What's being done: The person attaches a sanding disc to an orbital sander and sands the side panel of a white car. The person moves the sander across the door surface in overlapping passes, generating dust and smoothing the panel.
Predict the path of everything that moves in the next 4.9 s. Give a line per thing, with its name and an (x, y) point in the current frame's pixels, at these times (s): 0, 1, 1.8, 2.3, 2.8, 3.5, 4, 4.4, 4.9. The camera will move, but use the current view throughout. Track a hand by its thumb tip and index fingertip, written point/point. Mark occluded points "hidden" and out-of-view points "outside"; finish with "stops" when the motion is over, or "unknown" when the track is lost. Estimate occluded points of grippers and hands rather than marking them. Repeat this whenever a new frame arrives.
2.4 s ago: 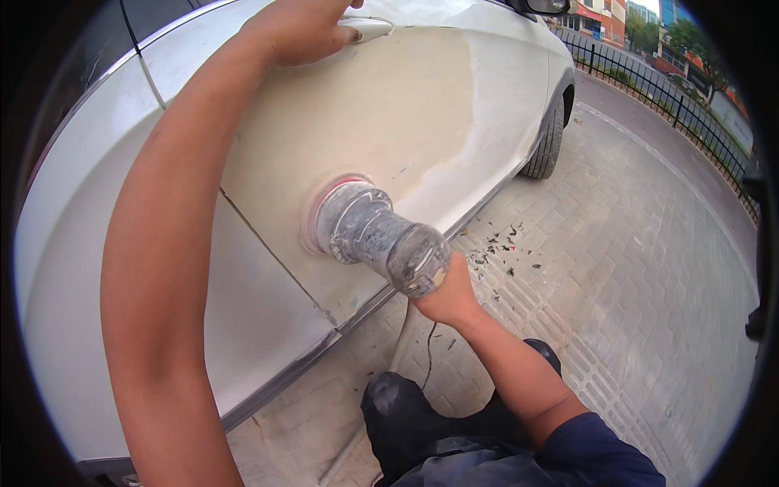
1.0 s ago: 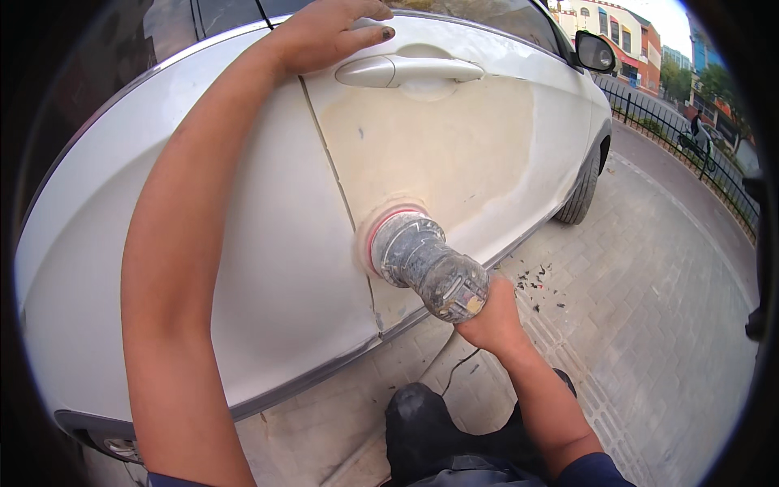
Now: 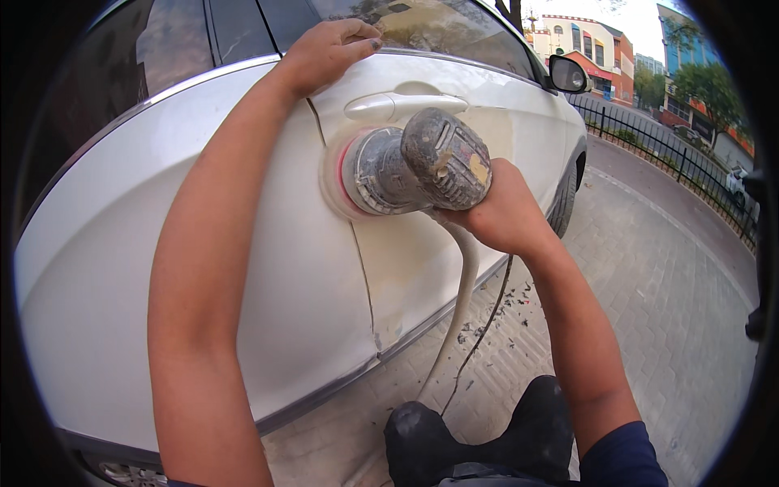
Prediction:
grey orbital sander with hose and cord: (411, 168) (439, 159) (426, 161) (428, 160) (438, 158) (436, 163) (419, 165) (424, 231) (428, 219)
left hand: (374, 46)/(375, 37) (370, 45)/(375, 36) (365, 44)/(372, 34) (364, 43)/(372, 33) (368, 45)/(374, 35) (369, 45)/(375, 34) (372, 46)/(377, 34) (371, 53)/(374, 40) (382, 73)/(379, 61)
right hand: (435, 203)/(445, 188) (461, 199)/(467, 183) (449, 199)/(457, 181) (451, 198)/(460, 182) (460, 195)/(468, 179) (458, 196)/(465, 181) (453, 199)/(457, 189) (460, 257)/(460, 244) (460, 249)/(462, 241)

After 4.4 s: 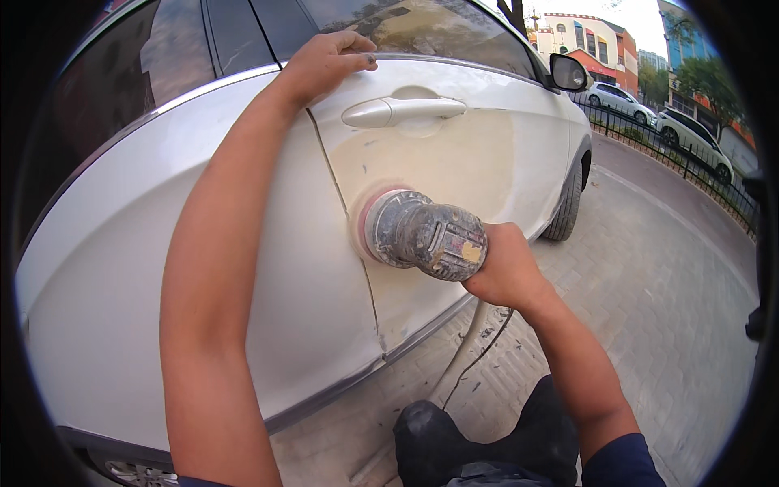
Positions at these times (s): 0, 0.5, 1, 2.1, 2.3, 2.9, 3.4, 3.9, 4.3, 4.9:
grey orbital sander with hose and cord: (422, 234) (426, 223) (493, 158) (490, 149) (501, 151) (500, 140) (506, 139) (504, 141) (497, 146) (492, 145)
left hand: (366, 64)/(369, 50) (377, 83)/(374, 71) (402, 107)/(400, 81) (409, 105)/(409, 87) (409, 109)/(408, 86) (405, 113)/(407, 88) (405, 112)/(408, 87) (406, 113)/(408, 88) (411, 111)/(411, 86) (413, 110)/(409, 87)
right hand: (457, 259)/(458, 246) (457, 251)/(461, 243) (500, 196)/(504, 200) (501, 185)/(506, 185) (508, 184)/(513, 187) (514, 172)/(521, 174) (513, 169)/(522, 175) (512, 172)/(521, 178) (508, 178)/(514, 179) (506, 179)/(512, 177)

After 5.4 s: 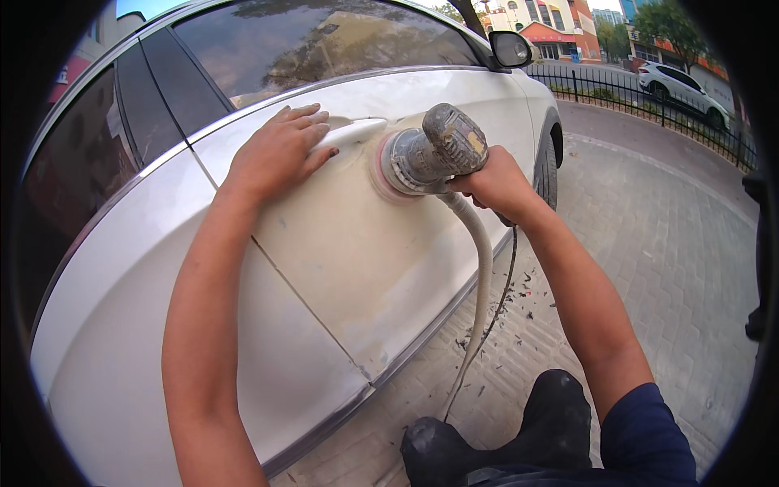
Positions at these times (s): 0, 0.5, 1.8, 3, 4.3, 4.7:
grey orbital sander with hose and cord: (431, 153) (431, 153) (413, 160) (444, 152) (468, 150) (479, 149)
left hand: (329, 147)/(324, 123) (328, 147)/(324, 124) (331, 147)/(326, 125) (321, 159)/(322, 127) stops
right hand: (448, 191)/(457, 184) (450, 188)/(457, 177) (447, 187)/(454, 173) (459, 189)/(469, 192) (481, 180)/(487, 184) (490, 175)/(495, 178)

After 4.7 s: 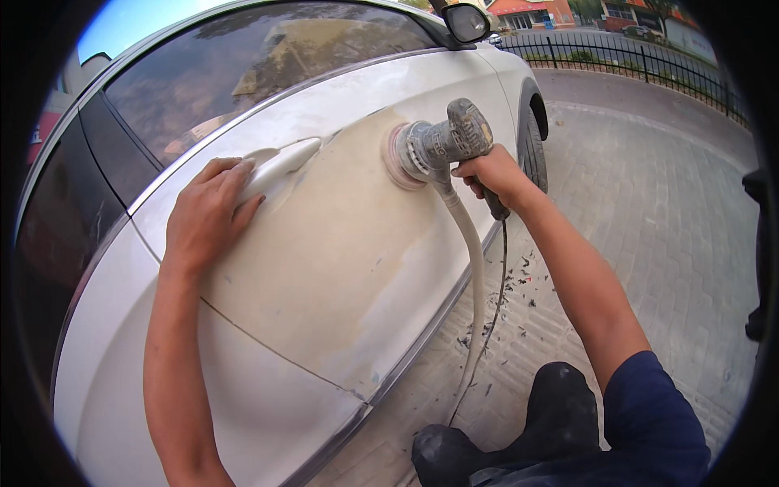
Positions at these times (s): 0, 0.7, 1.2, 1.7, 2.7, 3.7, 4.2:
grey orbital sander with hose and cord: (439, 144) (448, 149) (451, 152) (463, 152) (467, 145) (446, 194) (440, 185)
right hand: (457, 171)/(463, 174) (463, 175)/(470, 176) (467, 177)/(473, 179) (475, 175)/(482, 177) (479, 170)/(485, 173) (462, 221)/(470, 223) (459, 212)/(468, 215)

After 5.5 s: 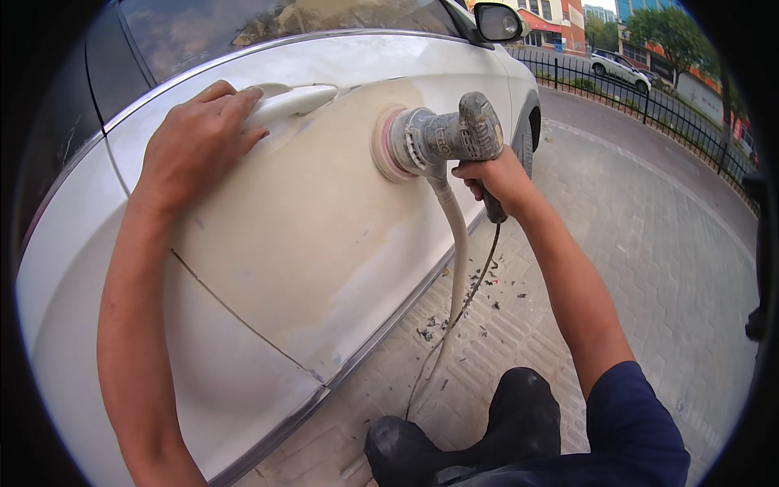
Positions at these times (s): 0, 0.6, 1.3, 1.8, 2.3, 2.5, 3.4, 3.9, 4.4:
grey orbital sander with hose and cord: (442, 138) (449, 160) (447, 126) (452, 120) (436, 127) (440, 168) stops
right hand: (458, 175)/(468, 179) (463, 189)/(471, 191) (461, 163)/(468, 168) (462, 156)/(469, 161) (450, 167)/(459, 172) (453, 197)/(461, 198) (450, 199)/(458, 203) (449, 197)/(458, 200) (455, 195)/(464, 198)

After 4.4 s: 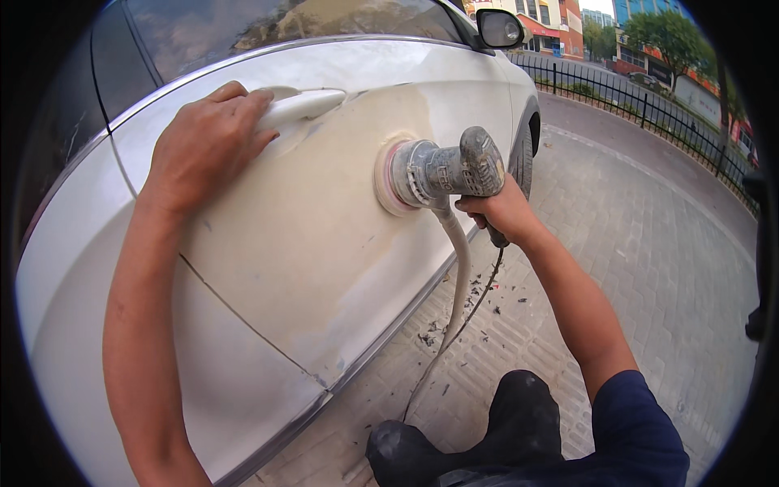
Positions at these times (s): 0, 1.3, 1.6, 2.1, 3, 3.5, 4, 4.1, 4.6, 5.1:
grey orbital sander with hose and cord: (444, 172) (451, 143) (455, 172) (434, 193) (473, 164) (460, 179) (454, 200) (462, 179) (460, 180) (453, 201)
right hand: (460, 200)/(469, 203) (461, 177)/(468, 182) (465, 201)/(472, 206) (445, 227)/(452, 229) (471, 194)/(478, 198) (461, 211)/(467, 214) (456, 232)/(462, 233) (462, 212)/(468, 215) (460, 213)/(466, 215) (457, 233)/(462, 234)

